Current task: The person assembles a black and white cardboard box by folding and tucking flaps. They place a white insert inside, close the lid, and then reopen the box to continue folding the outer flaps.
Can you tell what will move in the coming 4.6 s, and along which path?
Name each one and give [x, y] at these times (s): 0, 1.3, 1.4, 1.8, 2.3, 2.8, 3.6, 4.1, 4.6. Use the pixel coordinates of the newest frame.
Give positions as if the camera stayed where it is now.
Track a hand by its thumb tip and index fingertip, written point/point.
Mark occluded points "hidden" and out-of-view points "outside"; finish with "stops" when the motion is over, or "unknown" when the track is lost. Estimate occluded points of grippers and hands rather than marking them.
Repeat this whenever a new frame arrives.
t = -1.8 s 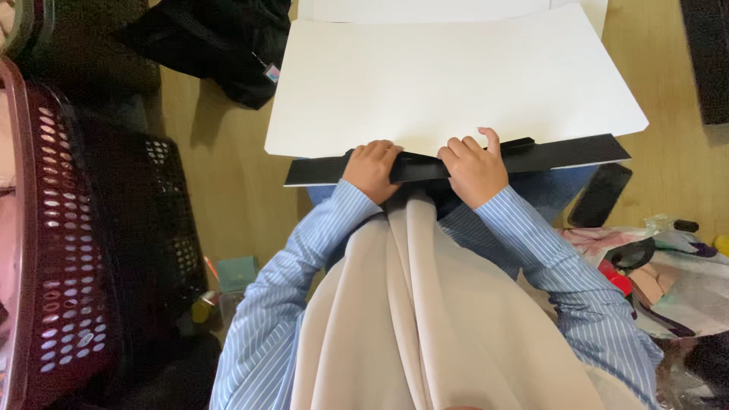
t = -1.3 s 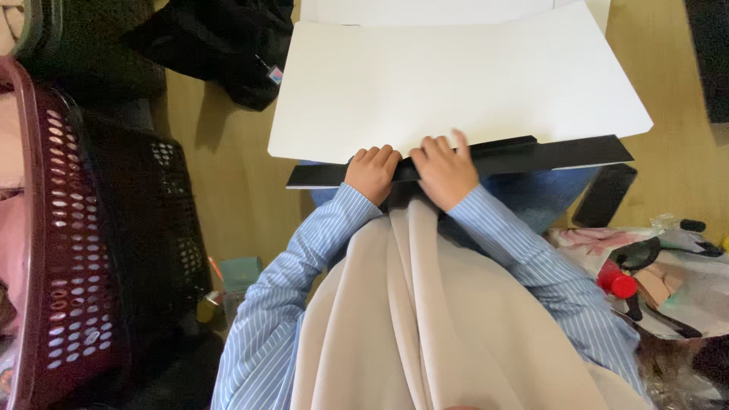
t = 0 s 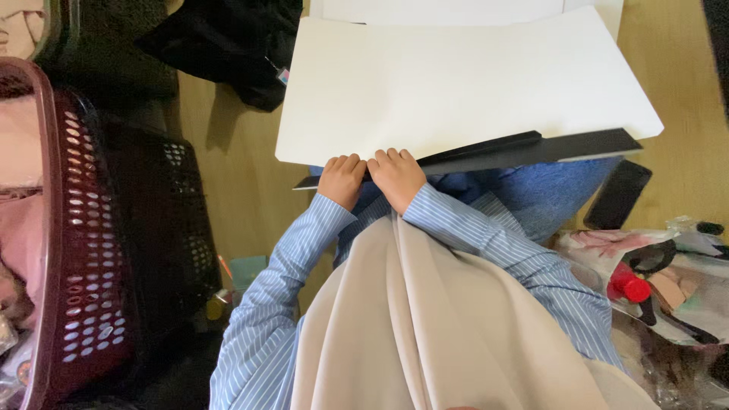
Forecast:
black and white cardboard box blank: [456, 91] [443, 95] [442, 94] [437, 87] [431, 86] [443, 96] [441, 103] [439, 113] [479, 122]
left hand: [358, 176]/[361, 171] [340, 199]/[331, 187] [334, 213]/[329, 199] [322, 196]/[339, 176] [308, 180]/[313, 141] [321, 187]/[329, 154] [314, 172]/[321, 164] [281, 175]/[246, 162] [335, 145]/[274, 118]
right hand: [379, 173]/[379, 170] [550, 193]/[554, 180] [552, 203]/[548, 187] [562, 187]/[545, 166] [571, 173]/[550, 151] [574, 152]/[573, 156] [580, 152]/[578, 162] [626, 165]/[630, 170] [671, 189]/[674, 202]

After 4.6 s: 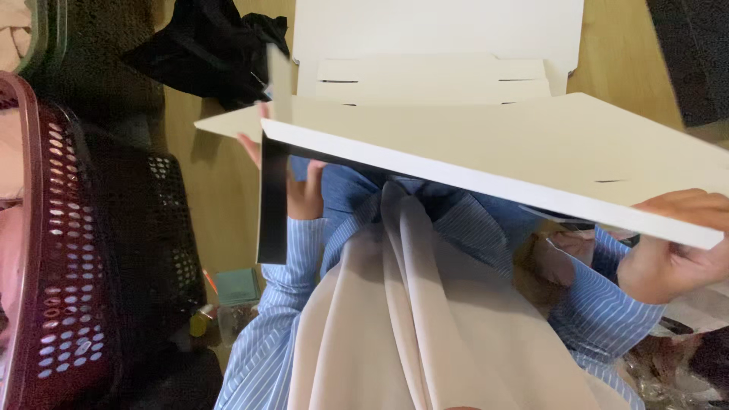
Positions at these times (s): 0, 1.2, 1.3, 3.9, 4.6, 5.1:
black and white cardboard box blank: [467, 139] [464, 131] [456, 129] [573, 61] [478, 72] [460, 65]
left hand: [326, 160]/[265, 136] [350, 191]/[342, 181] [343, 186]/[335, 178] [323, 174]/[309, 155] [345, 195]/[335, 173] [387, 204]/[396, 193]
right hand: [650, 204]/[653, 216] [598, 144]/[653, 115] [610, 149]/[625, 142] [566, 19]/outside [639, 100]/[648, 87] [470, 141]/[454, 138]

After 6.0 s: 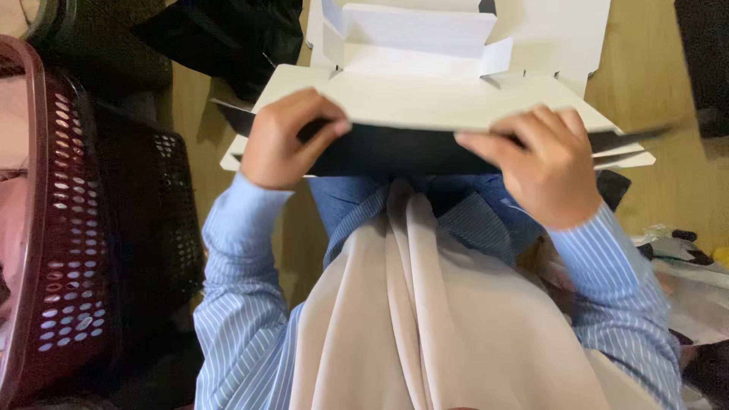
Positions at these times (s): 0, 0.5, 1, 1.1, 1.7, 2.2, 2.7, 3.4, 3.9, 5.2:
black and white cardboard box blank: [424, 100] [437, 84] [439, 96] [440, 96] [445, 101] [441, 107] [443, 104] [445, 102] [447, 103] [438, 102]
left hand: [345, 128]/[338, 114] [400, 200]/[415, 114] [391, 213]/[420, 130] [391, 212]/[420, 130] [397, 201]/[416, 143] [390, 201]/[412, 182] [340, 201]/[358, 184] [375, 204]/[384, 175] [401, 205]/[409, 179] [408, 205]/[412, 178]
right hand: [487, 137]/[464, 133] [445, 114]/[435, 103] [448, 203]/[426, 128] [449, 205]/[426, 132] [446, 196]/[424, 145] [463, 202]/[443, 181] [514, 205]/[490, 184] [494, 201]/[469, 180] [461, 204]/[441, 184] [418, 184]/[423, 181]

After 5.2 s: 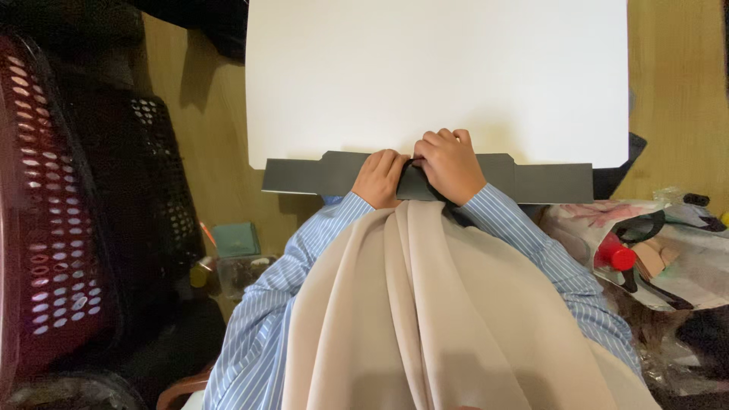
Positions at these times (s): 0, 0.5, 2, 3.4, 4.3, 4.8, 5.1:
left hand: [404, 182]/[408, 154] [405, 185]/[403, 174] [394, 191]/[398, 164] [376, 185]/[380, 150] [364, 182]/[370, 156] [362, 174]/[370, 155] [365, 175]/[370, 162]
right hand: [414, 161]/[419, 158] [426, 182]/[421, 175] [488, 175]/[474, 168] [482, 172]/[473, 162] [408, 174]/[407, 166] [406, 176]/[405, 162] [391, 173]/[390, 166]

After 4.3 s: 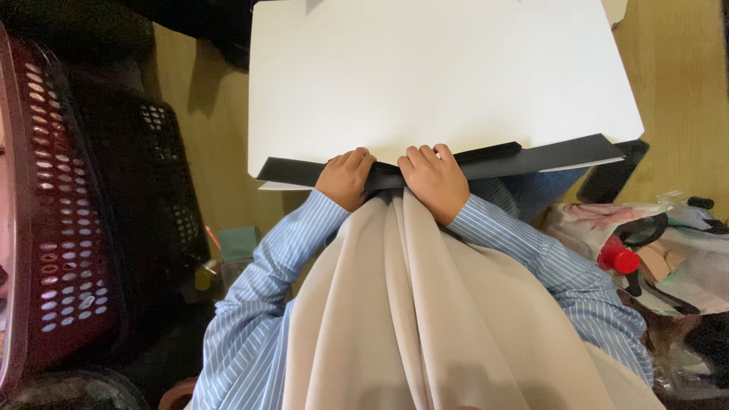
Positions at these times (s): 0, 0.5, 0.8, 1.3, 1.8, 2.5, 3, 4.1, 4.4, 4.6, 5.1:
black and white cardboard box blank: [435, 75] [435, 75] [437, 75] [433, 77] [437, 77] [429, 76] [424, 83] [423, 74] [424, 76] [434, 79] [426, 99]
left hand: [366, 185]/[372, 159] [364, 177]/[372, 157] [366, 177]/[372, 164] [354, 179]/[356, 174] [346, 179]/[346, 176] [343, 194]/[340, 161] [316, 217]/[315, 208] [307, 154]/[319, 135] [295, 162]/[312, 147] [288, 162]/[303, 154] [281, 143]/[242, 124]
right hand: [409, 176]/[408, 169] [408, 178]/[407, 164] [392, 176]/[391, 168] [392, 173]/[389, 172] [380, 177]/[378, 174] [441, 163]/[448, 132] [529, 196]/[531, 188] [575, 125]/[567, 135] [584, 130]/[583, 133] [610, 132]/[610, 142] [654, 172]/[664, 184]

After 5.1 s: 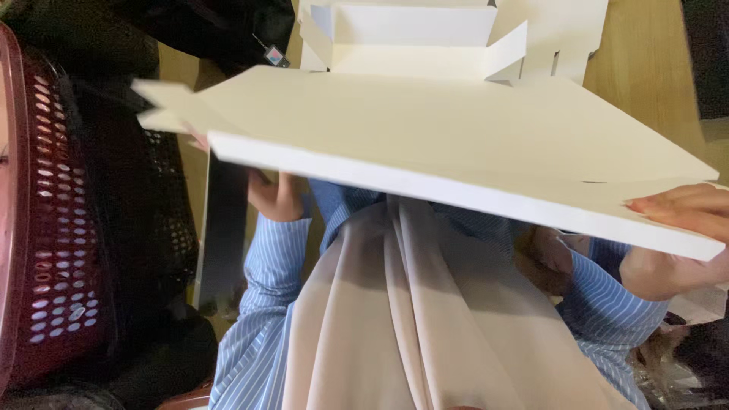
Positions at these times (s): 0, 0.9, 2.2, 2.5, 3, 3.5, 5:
black and white cardboard box blank: [427, 123] [445, 96] [434, 118] [411, 109] [411, 105] [416, 95] [440, 49]
left hand: [285, 161]/[248, 141] [297, 169]/[307, 173] [308, 189]/[322, 181] [318, 184]/[299, 158] [305, 172]/[286, 149] [300, 174]/[293, 167] [276, 57]/[260, 13]
right hand: [645, 198]/[655, 209] [653, 177]/[680, 174] [610, 158]/[629, 148] [583, 149]/[597, 135] [582, 159]/[589, 144] [569, 171]/[571, 167] [599, 56]/[621, 12]

